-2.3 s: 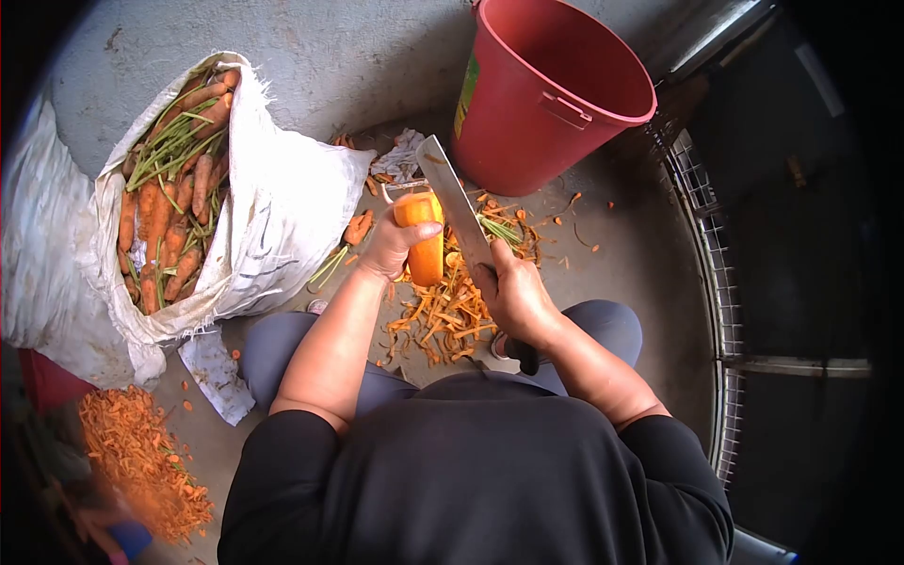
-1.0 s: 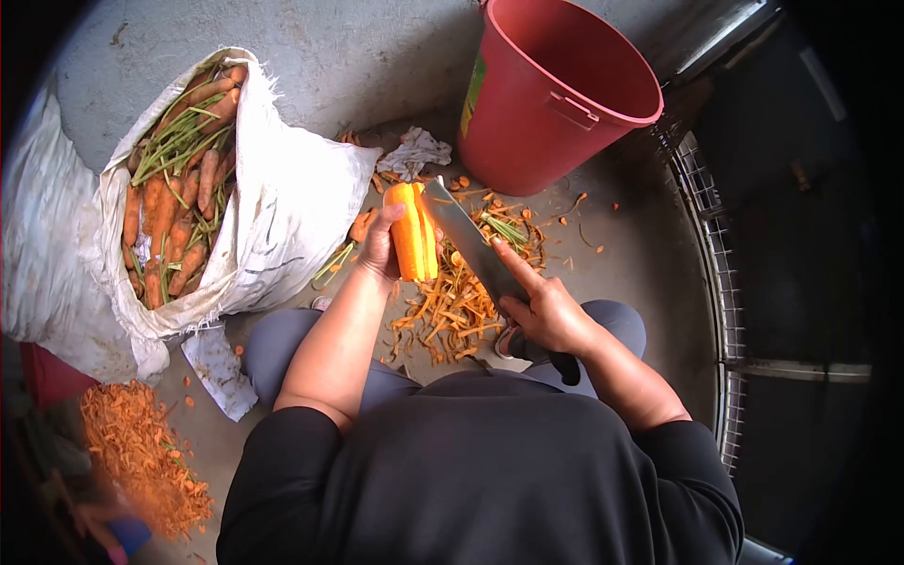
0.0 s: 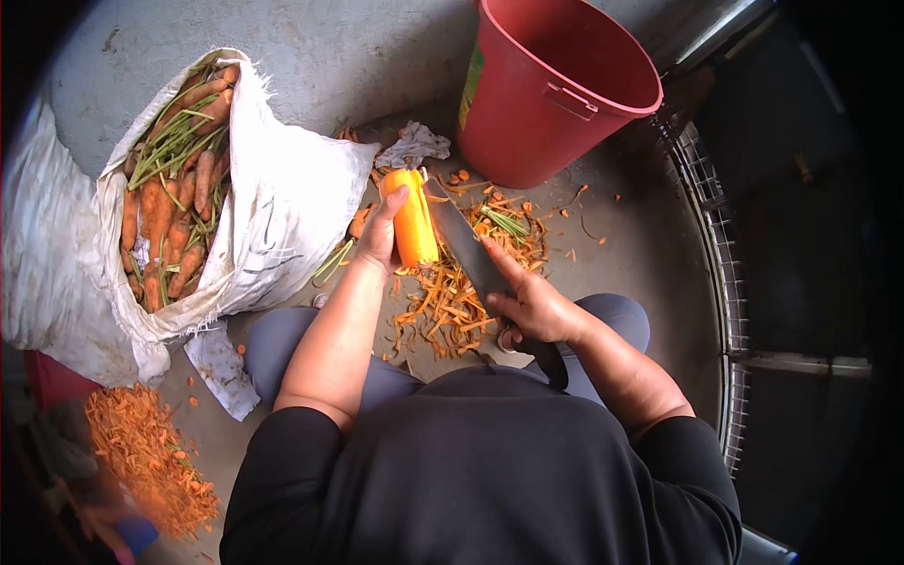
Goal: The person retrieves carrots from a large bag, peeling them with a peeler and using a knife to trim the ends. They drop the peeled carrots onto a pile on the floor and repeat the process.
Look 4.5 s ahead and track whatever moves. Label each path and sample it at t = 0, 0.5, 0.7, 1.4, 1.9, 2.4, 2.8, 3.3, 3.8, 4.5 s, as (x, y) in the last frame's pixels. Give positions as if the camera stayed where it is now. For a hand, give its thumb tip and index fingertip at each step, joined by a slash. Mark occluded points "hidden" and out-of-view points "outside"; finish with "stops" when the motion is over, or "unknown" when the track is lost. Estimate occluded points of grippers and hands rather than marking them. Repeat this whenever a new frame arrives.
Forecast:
large knife with black handle: (483, 271) (487, 266) (493, 261) (503, 263) (482, 265) (480, 260) (483, 268) (483, 272) (486, 280) (466, 279)
pale pink Y-shaped peeler: (421, 175) (419, 180) (424, 178) (405, 177) (400, 187) (410, 169) (420, 172) (423, 177) (425, 181) (398, 175)
left hand: (401, 188)/(422, 189) (419, 198)/(425, 187) (413, 197)/(425, 188) (434, 213)/(429, 189) (432, 203)/(432, 193) (373, 184)/(407, 180) (388, 192)/(414, 182) (396, 204)/(419, 193) (384, 193)/(418, 186) (385, 188)/(397, 177)
right hand: (493, 301)/(489, 240) (488, 285)/(501, 289) (504, 277)/(520, 275) (513, 280)/(532, 277) (488, 291)/(504, 284) (486, 285)/(507, 283) (496, 294)/(516, 289) (482, 295)/(493, 298) (492, 303)/(510, 301) (462, 300)/(481, 293)

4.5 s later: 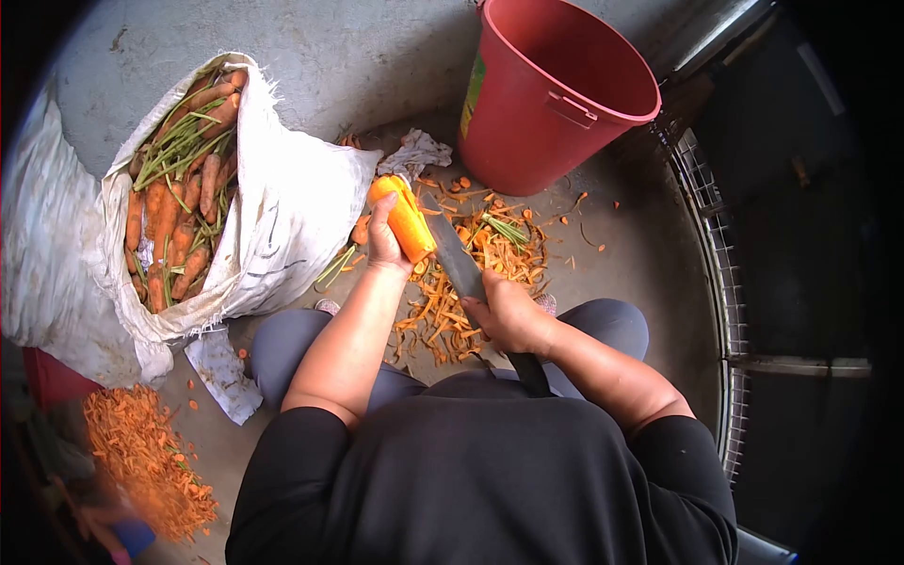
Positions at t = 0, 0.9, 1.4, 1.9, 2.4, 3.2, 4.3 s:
large knife with black handle: (469, 282) (478, 259) (458, 261) (463, 231) (468, 241) (578, 295) (637, 318)
pale pink Y-shaped peeler: (404, 181) (375, 171) (378, 179) (388, 170) (435, 129) (555, 46) (189, 183)
thick peeled carrot: (404, 219) (400, 214) (405, 218) (385, 210) (400, 222) (596, 12) hidden
slender carrot with green stalks: (209, 184) (209, 184) (209, 184) (209, 184) (209, 184) (209, 184) (226, 158)
left hand: (391, 193)/(402, 183) (400, 193)/(395, 184) (408, 195)/(401, 187) (364, 184)/(394, 181) (370, 187)/(415, 186) outside (241, 171)/(238, 183)
right hand: (465, 303)/(484, 297) (488, 279)/(505, 273) (466, 286)/(483, 280) (474, 256)/(489, 248) (475, 267)/(493, 265) (575, 298)/(579, 307) (574, 293)/(590, 272)

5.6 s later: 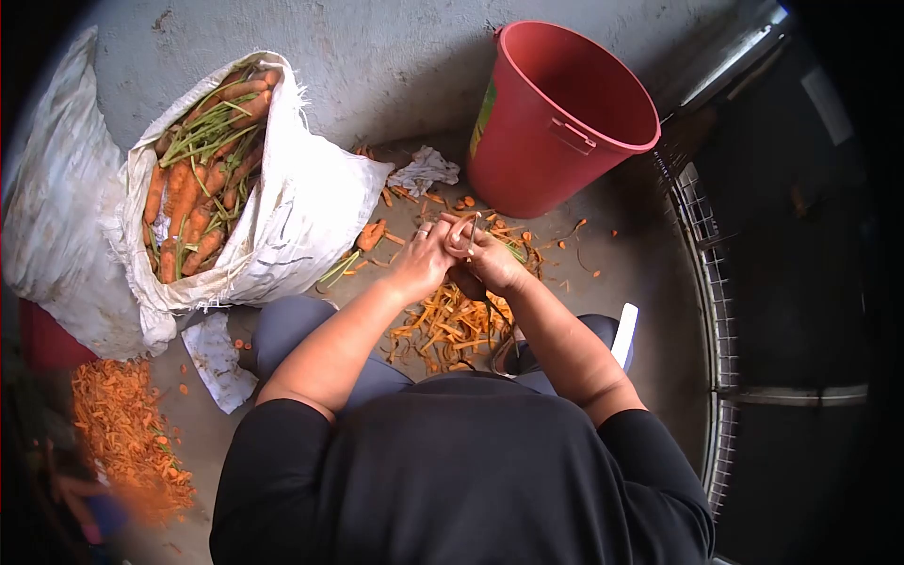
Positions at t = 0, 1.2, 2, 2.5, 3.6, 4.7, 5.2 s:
pale pink Y-shaped peeler: (460, 236) (519, 248) (455, 233) (500, 211) (483, 236) (529, 222) (522, 224)
slender carrot with green stalks: (466, 275) (413, 214) (435, 248) (448, 251) (450, 257) stops
left hand: (449, 271)/(462, 252) (412, 196)/(421, 210) (442, 222)/(457, 231) (452, 230)/(469, 240) (455, 237)/(468, 245) (456, 239)/(472, 244) (457, 245)/(475, 244)
right hand: (454, 232)/(443, 231) (514, 242)/(503, 248) (483, 205)/(484, 203) (535, 188)/(535, 187) (507, 210)/(512, 210) (554, 191)/(560, 203) (550, 195)/(556, 208)

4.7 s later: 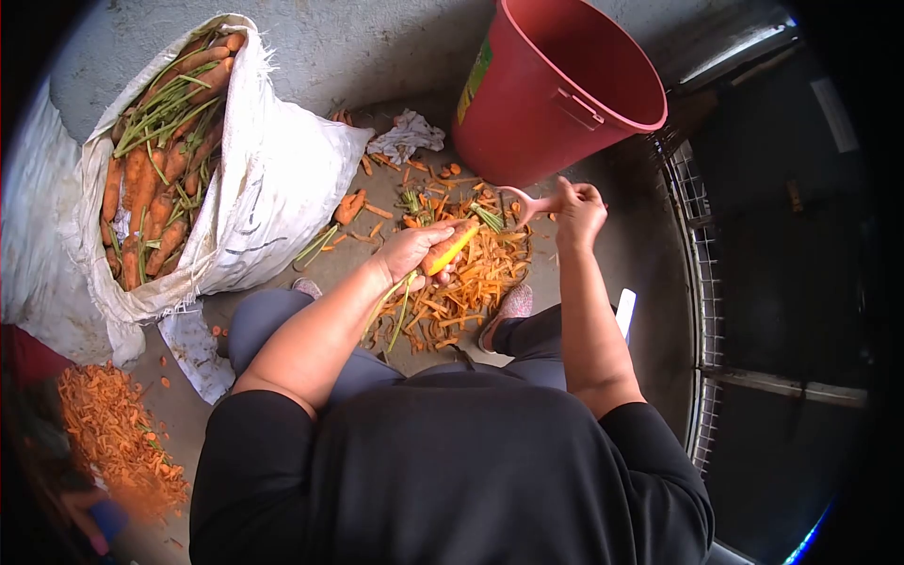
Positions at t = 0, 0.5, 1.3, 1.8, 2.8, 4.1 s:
pale pink Y-shaped peeler: (533, 205) (525, 207) (500, 229) (543, 194) (525, 209) (520, 205)
left hand: (451, 225)/(468, 231) (452, 232)/(471, 229) (452, 229)/(472, 237) (457, 234)/(475, 245) stops
right hand: (562, 172)/(568, 185) (558, 177)/(564, 191) (522, 184)/(532, 196) (577, 166)/(580, 181) (555, 179)/(561, 192) (548, 167)/(558, 183)

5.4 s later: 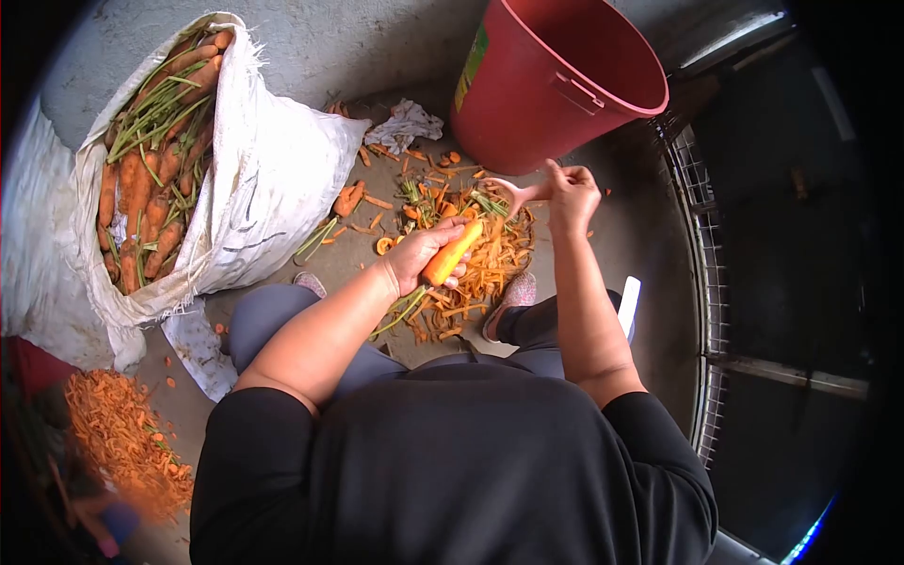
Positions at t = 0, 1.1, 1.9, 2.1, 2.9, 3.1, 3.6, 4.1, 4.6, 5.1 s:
large knife with black handle: (627, 311) (627, 311) (627, 311) (627, 311) (620, 319) (535, 266) (493, 233) (490, 227) (483, 229) (436, 216)
pale pink Y-shaped peeler: (521, 195) (519, 211) (550, 214) (495, 237) (442, 209) (448, 213) (445, 213) (441, 213) (403, 190) (393, 211)
slender carrot with green stalks: (453, 253) (455, 258) (460, 252) (468, 250) (473, 243) (474, 253) (464, 254) (463, 249) (434, 218) (429, 239)
left hand: (456, 226)/(474, 234) (461, 228)/(475, 244) (471, 230)/(480, 244) (480, 230)/(498, 236) (484, 265)/(487, 241) (487, 275)/(492, 246) (482, 279)/(488, 252) (480, 271)/(480, 250) (448, 193)/(449, 211) (438, 213)/(451, 215)
right hand: (550, 157)/(558, 173) (547, 177)/(555, 190) (580, 187)/(585, 203) (508, 266)/(504, 254) (606, 345)/(609, 325) (520, 282)/(525, 272) (483, 254)/(497, 252) (484, 240)/(494, 258) (468, 245)/(493, 248) (436, 257)/(478, 230)

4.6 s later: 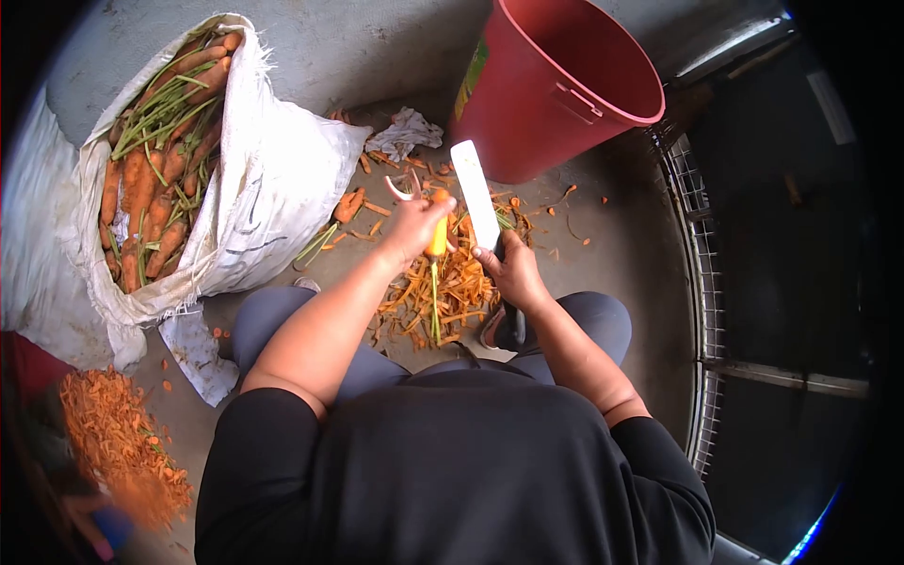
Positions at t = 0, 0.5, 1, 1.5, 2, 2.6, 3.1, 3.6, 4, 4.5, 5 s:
large knife with black handle: (487, 233) (445, 219) (447, 217) (507, 240) (497, 233) (520, 272) (623, 315) (618, 331) (617, 320) (625, 312) (625, 312)
pale pink Y-shaped peeler: (408, 195) (398, 216) (425, 216) (455, 217) (458, 206) (477, 71) (229, 59) (129, 172) (117, 179) (126, 166) (106, 174)
slender carrot with green stalks: (438, 223) (433, 243) (436, 246) (479, 232) (473, 232) (526, 91) hidden hidden hidden hidden hidden
large unpeeled carrot: (147, 188) (147, 188) (147, 188) (147, 188) (147, 188) (147, 188) (147, 188) (147, 188) (143, 183) (160, 170) (140, 171)
left hand: (452, 198)/(452, 216) (442, 218)/(454, 220) (437, 211)/(449, 222) (486, 242)/(484, 240) (477, 246)/(468, 221) (545, 81)/(536, 119) (256, 98)/(260, 89) (140, 182)/(136, 184) (149, 196)/(131, 186) (157, 187)/(138, 170) (147, 184)/(125, 165)
right hand: (471, 249)/(495, 253) (441, 261)/(481, 235) (443, 254)/(476, 240) (518, 214)/(506, 247) (506, 218)/(499, 251) (526, 252)/(519, 287) (610, 324)/(628, 329) (603, 343)/(631, 346) (593, 314)/(612, 316) (574, 322)/(593, 321) (567, 321)/(584, 315)

